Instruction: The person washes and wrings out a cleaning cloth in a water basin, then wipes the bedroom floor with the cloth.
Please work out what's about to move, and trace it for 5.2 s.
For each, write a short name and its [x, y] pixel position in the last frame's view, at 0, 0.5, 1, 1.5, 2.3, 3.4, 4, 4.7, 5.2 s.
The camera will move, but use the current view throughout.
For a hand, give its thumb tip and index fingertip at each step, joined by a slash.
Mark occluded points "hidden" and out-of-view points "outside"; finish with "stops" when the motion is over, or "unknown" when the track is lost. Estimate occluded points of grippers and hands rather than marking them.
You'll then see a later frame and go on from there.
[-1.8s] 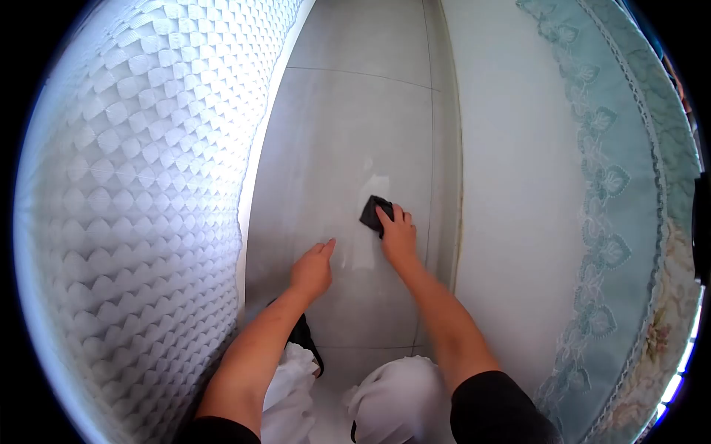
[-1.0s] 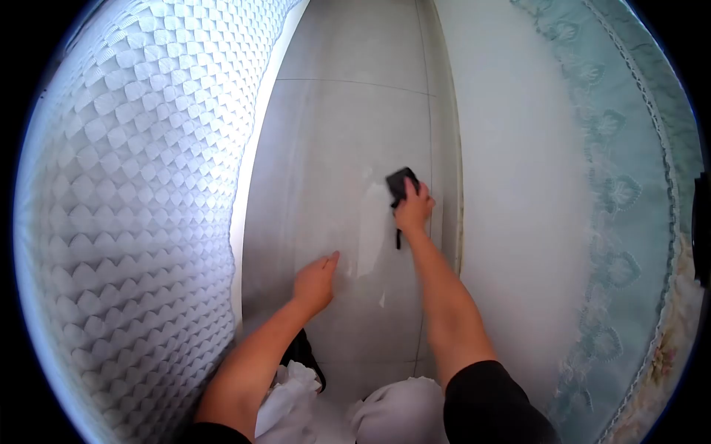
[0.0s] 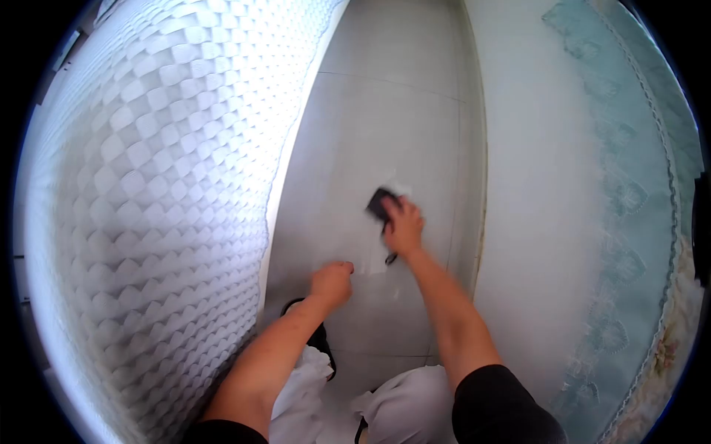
dark gray and yellow cleaning cloth: [384, 206] [308, 223] [386, 213] [383, 204] [425, 273] [405, 292] [425, 285] [440, 247] [429, 154]
left hand: [343, 276]/[347, 272] [328, 295]/[328, 294] [347, 288]/[346, 287] [348, 287]/[340, 286] [369, 286]/[362, 287] [371, 276]/[366, 275] [378, 277]/[373, 277] [395, 273]/[389, 274] [382, 264]/[378, 264]
right hand: [391, 223]/[387, 201] [326, 229]/[306, 222] [394, 230]/[381, 210] [388, 217]/[382, 198] [429, 288]/[426, 266] [410, 300]/[389, 287] [425, 292]/[418, 281] [441, 263]/[439, 244] [429, 175]/[417, 150]

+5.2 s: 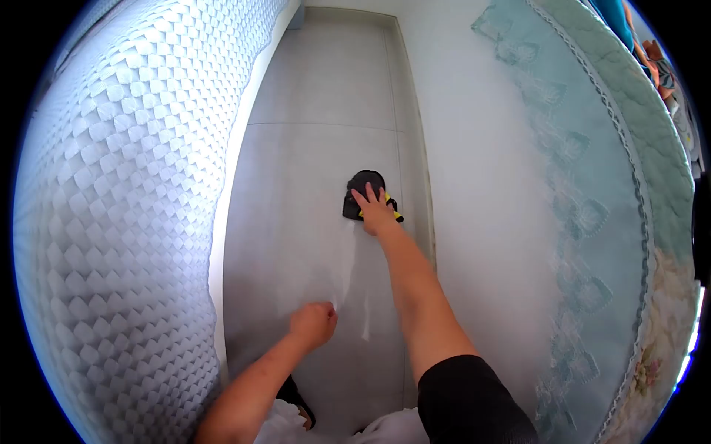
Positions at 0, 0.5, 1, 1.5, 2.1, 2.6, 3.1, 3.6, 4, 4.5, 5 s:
dark gray and yellow cleaning cloth: [368, 195] [353, 186] [395, 279] [396, 267] [394, 305] [366, 291] [331, 305] [347, 283] [355, 263] [326, 325] [299, 336]
left hand: [333, 316]/[329, 317] [324, 300]/[320, 300] [329, 298]/[326, 299] [321, 324]/[319, 325] [329, 376]/[324, 374] [301, 368]/[298, 368] [292, 366]/[289, 363] [299, 362]/[297, 361] [297, 366]/[295, 365] [281, 405]/[281, 400] [265, 413]/[265, 408]
right hand: [369, 217]/[354, 194] [350, 203]/[339, 181] [392, 303]/[391, 273] [396, 291]/[395, 260] [388, 323]/[395, 299] [366, 315]/[362, 294] [343, 326]/[327, 309] [354, 305]/[339, 286] [356, 285]/[347, 258] [342, 335]/[322, 329] [316, 347]/[296, 345]

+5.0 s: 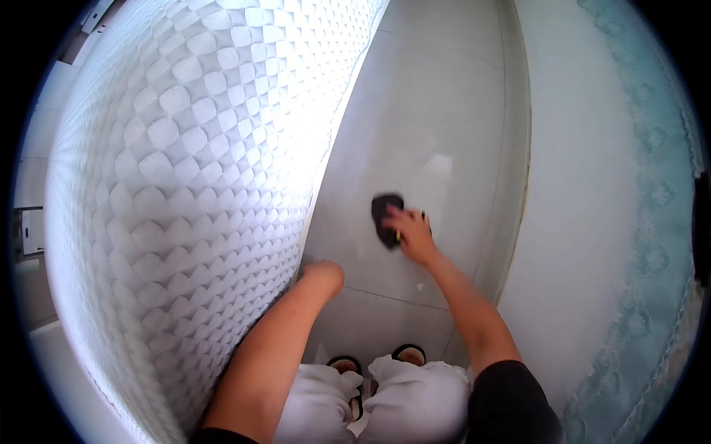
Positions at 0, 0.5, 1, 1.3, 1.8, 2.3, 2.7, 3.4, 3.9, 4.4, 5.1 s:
dark gray and yellow cleaning cloth: [389, 220] [405, 245] [416, 307] [473, 245] [477, 260] [441, 332] [454, 299] [419, 265] [418, 278] [456, 295] [398, 351]
left hand: [323, 292]/[323, 289] [318, 290]/[320, 288] [378, 334]/[383, 332] [389, 305]/[390, 303] [397, 337]/[399, 334] [391, 341]/[394, 338] [389, 335]/[390, 332] [359, 321]/[362, 319] [351, 317]/[354, 315] [375, 329]/[376, 326] [366, 343]/[369, 340]
right hand: [402, 237]/[384, 228] [419, 256]/[407, 257] [432, 322]/[416, 309] [469, 272]/[470, 247] [473, 282]/[478, 258] [451, 332]/[468, 312] [445, 301]/[460, 280] [422, 279]/[413, 258] [418, 294]/[411, 271] [455, 307]/[452, 283] [402, 362]/[391, 349]

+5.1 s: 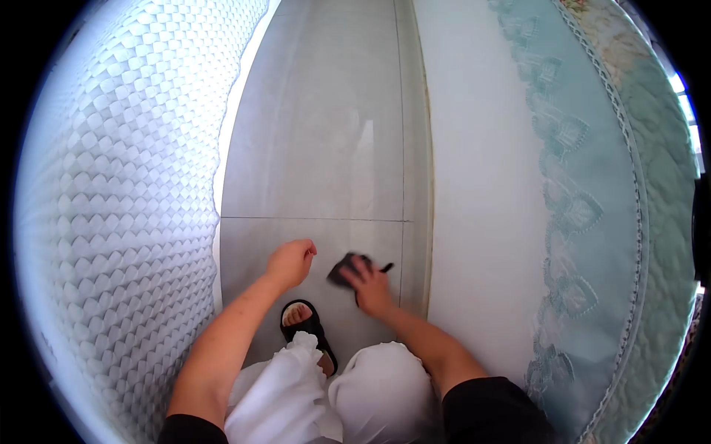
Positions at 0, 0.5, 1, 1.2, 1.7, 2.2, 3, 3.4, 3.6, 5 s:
dark gray and yellow cleaning cloth: [351, 272] [356, 279] [344, 270] [358, 251] [356, 273] [351, 265] [259, 214] [329, 229] [354, 232] [365, 348]
left hand: [309, 255]/[311, 254] [291, 285]/[296, 281] [299, 282]/[304, 281] [292, 286]/[295, 284] [286, 293]/[289, 291] [284, 287]/[286, 285] [272, 324]/[274, 320] [274, 328]/[278, 325] [277, 320]/[278, 322] [309, 381]/[310, 376]
right hand: [361, 286]/[342, 270] [366, 291]/[346, 277] [357, 280]/[337, 270] [368, 262]/[350, 246] [367, 283]/[348, 272] [367, 274]/[344, 263] [275, 231]/[255, 218] [344, 245]/[323, 234] [360, 248]/[347, 226] [369, 356]/[363, 337]

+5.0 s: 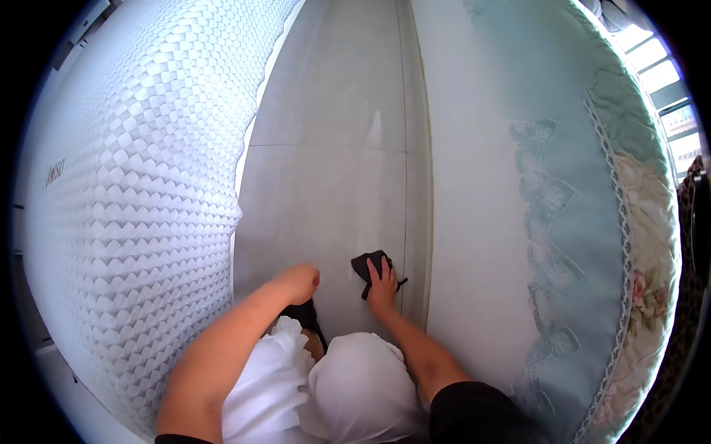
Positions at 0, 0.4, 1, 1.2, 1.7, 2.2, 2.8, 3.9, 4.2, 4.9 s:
dark gray and yellow cleaning cloth: [372, 270] [399, 240] [401, 249] [381, 260] [328, 229] [307, 218] [300, 273] [378, 242] [366, 246] [318, 271]
left hand: [312, 285]/[313, 282] [313, 286]/[317, 281] [305, 297]/[309, 292] [318, 289]/[321, 283] [301, 297]/[300, 287] [291, 303]/[292, 294] [291, 305]/[292, 296] [319, 287]/[321, 278] [318, 291]/[320, 282] [305, 297]/[307, 288]
right hand: [376, 282]/[370, 256] [401, 251]/[397, 228] [390, 252]/[403, 233] [368, 269]/[377, 251] [330, 242]/[322, 228] [310, 232]/[299, 218] [308, 284]/[293, 279] [386, 245]/[389, 232] [367, 248]/[381, 228] [332, 286]/[314, 270]

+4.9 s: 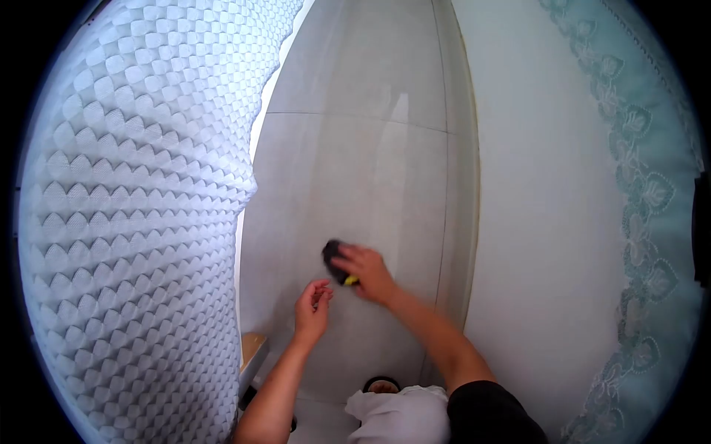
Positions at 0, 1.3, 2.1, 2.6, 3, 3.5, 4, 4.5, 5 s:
dark gray and yellow cleaning cloth: [341, 262] [312, 296] [353, 302] [335, 309] [430, 217] [432, 189] [411, 291] [335, 354] [399, 333]
left hand: [326, 293]/[328, 282] [293, 298]/[294, 288] [322, 290]/[323, 281] [307, 290]/[307, 280] [331, 289]/[333, 279] [330, 299]/[332, 290] [330, 342]/[334, 332] [312, 358]/[316, 350] [337, 386]/[343, 375]
right hand: [356, 280]/[337, 260] [313, 305]/[298, 306] [373, 306]/[350, 299] [355, 321]/[331, 312] [430, 228]/[423, 212] [441, 200]/[432, 184] [414, 299]/[420, 280] [349, 362]/[329, 354] [413, 350]/[400, 333]

